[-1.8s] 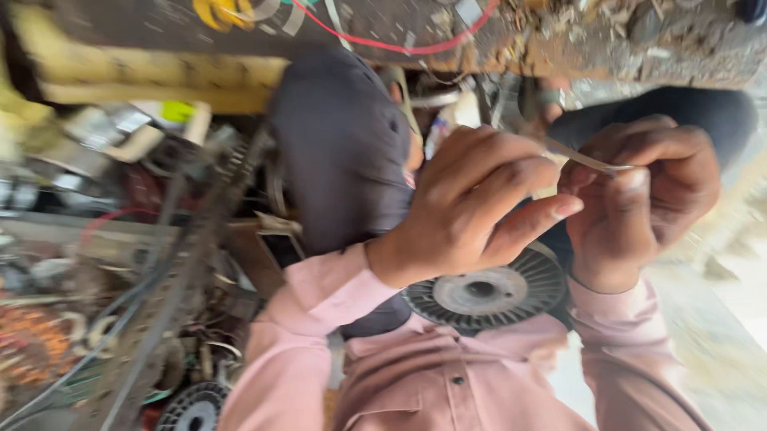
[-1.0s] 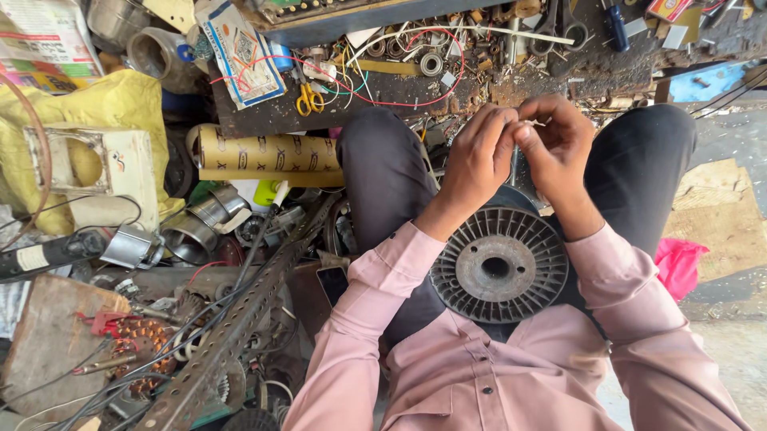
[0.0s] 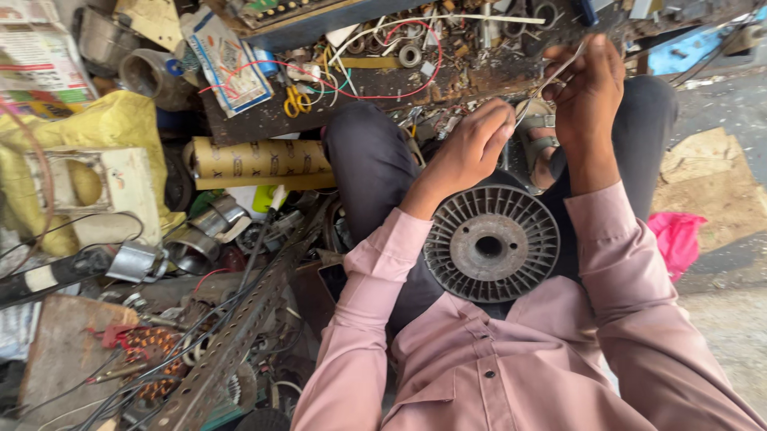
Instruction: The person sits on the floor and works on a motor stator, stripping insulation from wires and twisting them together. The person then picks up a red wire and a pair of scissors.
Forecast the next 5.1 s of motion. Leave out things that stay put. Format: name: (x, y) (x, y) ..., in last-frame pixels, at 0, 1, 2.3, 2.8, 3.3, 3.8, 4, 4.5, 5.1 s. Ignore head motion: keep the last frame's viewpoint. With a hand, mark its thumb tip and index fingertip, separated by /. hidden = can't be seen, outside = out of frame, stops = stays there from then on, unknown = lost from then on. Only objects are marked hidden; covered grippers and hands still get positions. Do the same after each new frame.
thin grey-white wire: (542, 86) (517, 93) (361, 139) (366, 122) (472, 127) (491, 135) (471, 137) (478, 129) (480, 128)
left hand: (509, 127)/(507, 125) (459, 92)/(465, 110) (230, 154)/(247, 162) (233, 128)/(245, 115) (467, 129)/(462, 115) (481, 145)/(481, 138) (468, 144)/(472, 139) (465, 128)/(466, 122) (477, 134)/(475, 128)
right hand: (605, 44)/(581, 51) (550, 65)/(539, 85) (443, 144)/(429, 108) (449, 129)/(445, 125) (477, 142)/(474, 133) (508, 113)/(505, 120) (574, 70)/(569, 78) (485, 142)/(480, 143) (489, 126)/(488, 126)

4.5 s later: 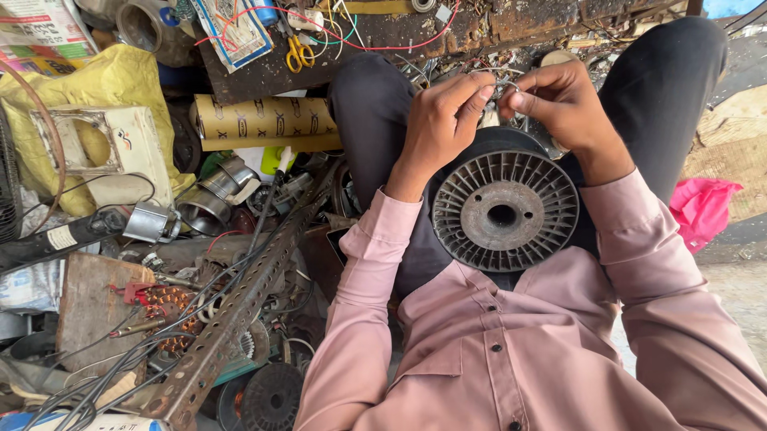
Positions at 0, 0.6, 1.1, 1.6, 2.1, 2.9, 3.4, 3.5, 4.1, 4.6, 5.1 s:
thin grey-white wire: (503, 86) (507, 84) (496, 75) (495, 77) (478, 96) (512, 57) (506, 79) (507, 79) (503, 84) (505, 89) (517, 98)
left hand: (488, 87)/(490, 79) (502, 93)/(500, 85) (476, 82)/(475, 82) (487, 93)/(486, 90) (468, 100)/(469, 96) (467, 40)/(460, 26) (486, 62)/(489, 56) (485, 64)/(489, 56) (500, 82)/(499, 69) (498, 84)/(497, 80) (507, 99)/(507, 99)
right hand: (511, 101)/(506, 102) (518, 82)/(516, 82) (535, 74)/(544, 46) (526, 74)/(521, 74) (623, 15)/(618, 31) (548, 66)/(546, 72) (536, 92)/(529, 88) (533, 101)/(529, 91) (528, 102)/(529, 89) (528, 110)/(524, 104) (525, 106)/(523, 101)

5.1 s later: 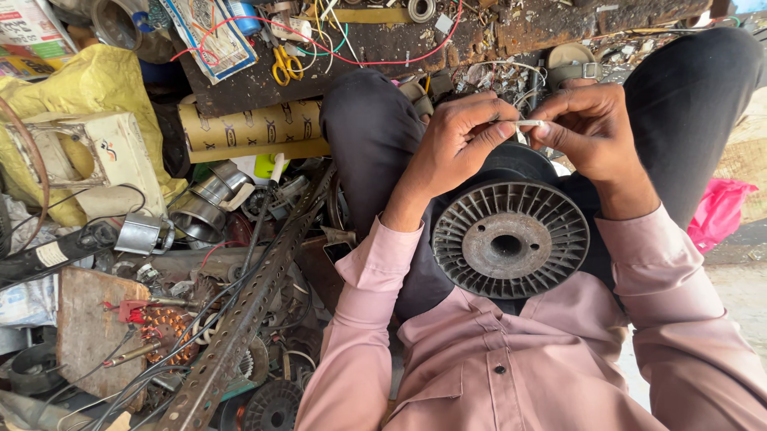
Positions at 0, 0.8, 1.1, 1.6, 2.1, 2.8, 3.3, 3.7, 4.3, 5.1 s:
thin grey-white wire: (525, 122) (522, 116) (521, 126) (521, 129) (508, 128) (515, 129) (529, 133) (521, 129) (525, 126) (495, 121)
left hand: (515, 127)/(514, 125) (515, 119)/(515, 109) (522, 134)/(514, 124) (515, 137)/(513, 135) (514, 155)/(507, 163) (507, 140)/(505, 139) (513, 142)/(511, 135) (504, 134)/(515, 127) (525, 135)/(519, 123) (448, 74)/(464, 79)
right hand: (534, 128)/(532, 122) (532, 119)/(531, 112) (529, 126)/(527, 125) (523, 118)/(526, 129) (510, 107)/(515, 123) (521, 110)/(523, 124) (546, 75)/(550, 79) (525, 136)/(519, 126) (533, 126)/(536, 128) (522, 158)/(527, 161)

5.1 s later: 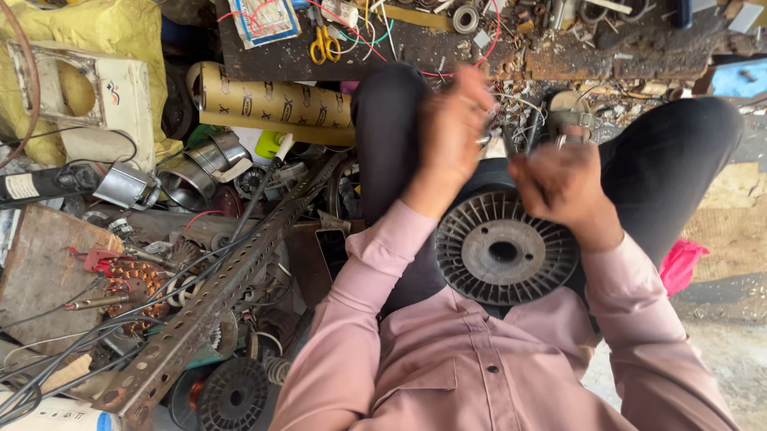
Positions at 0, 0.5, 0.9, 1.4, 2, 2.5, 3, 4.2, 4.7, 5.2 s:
thin grey-white wire: (503, 129) (539, 146) (537, 115) (531, 129) (562, 132) (484, 132) (524, 108) (530, 124) (537, 126) (532, 120)
left hand: (472, 78)/(484, 86) (520, 123)/(522, 108) (512, 97)/(517, 102) (522, 124)/(530, 107) (528, 145)/(518, 148) (505, 129)/(496, 137) (479, 89)/(478, 106) (520, 133)/(514, 131) (528, 130)/(525, 121) (517, 121)/(514, 116)
right hand: (520, 168)/(524, 171) (592, 122)/(577, 140) (565, 119)/(536, 135) (536, 141)/(528, 140) (635, 93)/(621, 103) (588, 120)/(603, 95) (556, 138)/(537, 139) (585, 102)/(562, 105) (549, 117)/(537, 134) (559, 130)/(559, 113)

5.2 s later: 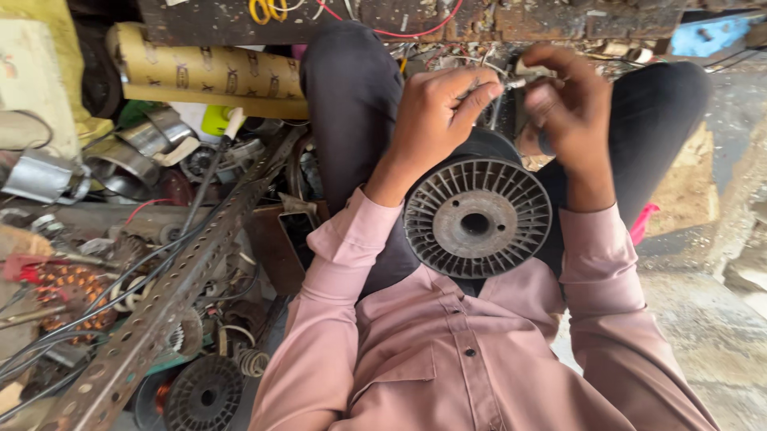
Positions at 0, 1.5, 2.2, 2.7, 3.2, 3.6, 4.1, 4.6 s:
thin grey-white wire: (511, 85) (508, 110) (510, 103) (524, 126) (522, 104) (503, 103) (493, 97) (521, 99)
left hand: (495, 86)/(492, 80) (491, 90)/(472, 117) (507, 100)/(493, 113) (503, 120)/(509, 114) (508, 123)/(515, 119) (492, 102)/(497, 98) (496, 120)/(500, 122) (508, 109)/(510, 93)
right hand: (538, 95)/(538, 77) (515, 110)/(527, 107) (514, 105)/(519, 100) (524, 95)/(520, 97) (572, 42)/(563, 51) (507, 101)/(509, 91) (499, 83)/(496, 99) (537, 73)/(526, 69)

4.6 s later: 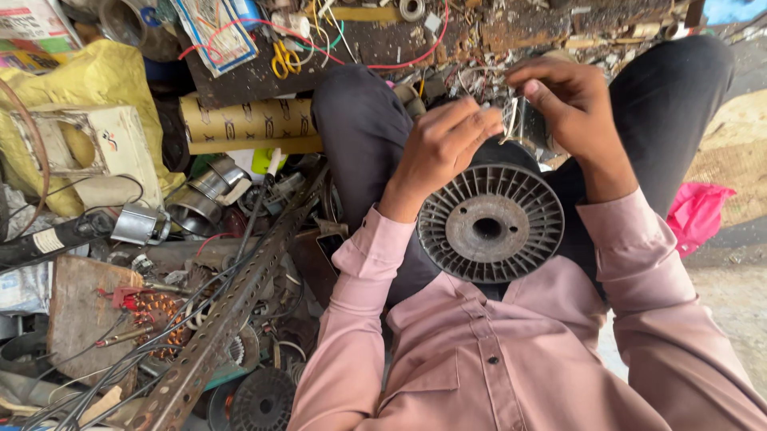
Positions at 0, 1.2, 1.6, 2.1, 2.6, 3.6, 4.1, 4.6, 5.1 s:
thin grey-white wire: (511, 117) (478, 100) (489, 100) (495, 117) (447, 130) (495, 114) (498, 117) (528, 134) (495, 109)
left hand: (500, 128)/(498, 114) (463, 102)/(461, 97) (471, 105)/(470, 84) (496, 107)/(488, 95) (429, 77)/(410, 106) (471, 110)/(462, 98) (484, 126)/(481, 116) (507, 153)/(502, 152) (480, 120)/(477, 109)
right hand: (528, 88)/(519, 84) (504, 124)/(507, 91) (500, 103)/(492, 115) (496, 114)/(499, 132) (482, 144)/(505, 168) (502, 121)/(491, 128) (507, 121)/(501, 118) (549, 59)/(545, 79) (503, 105)/(500, 111)

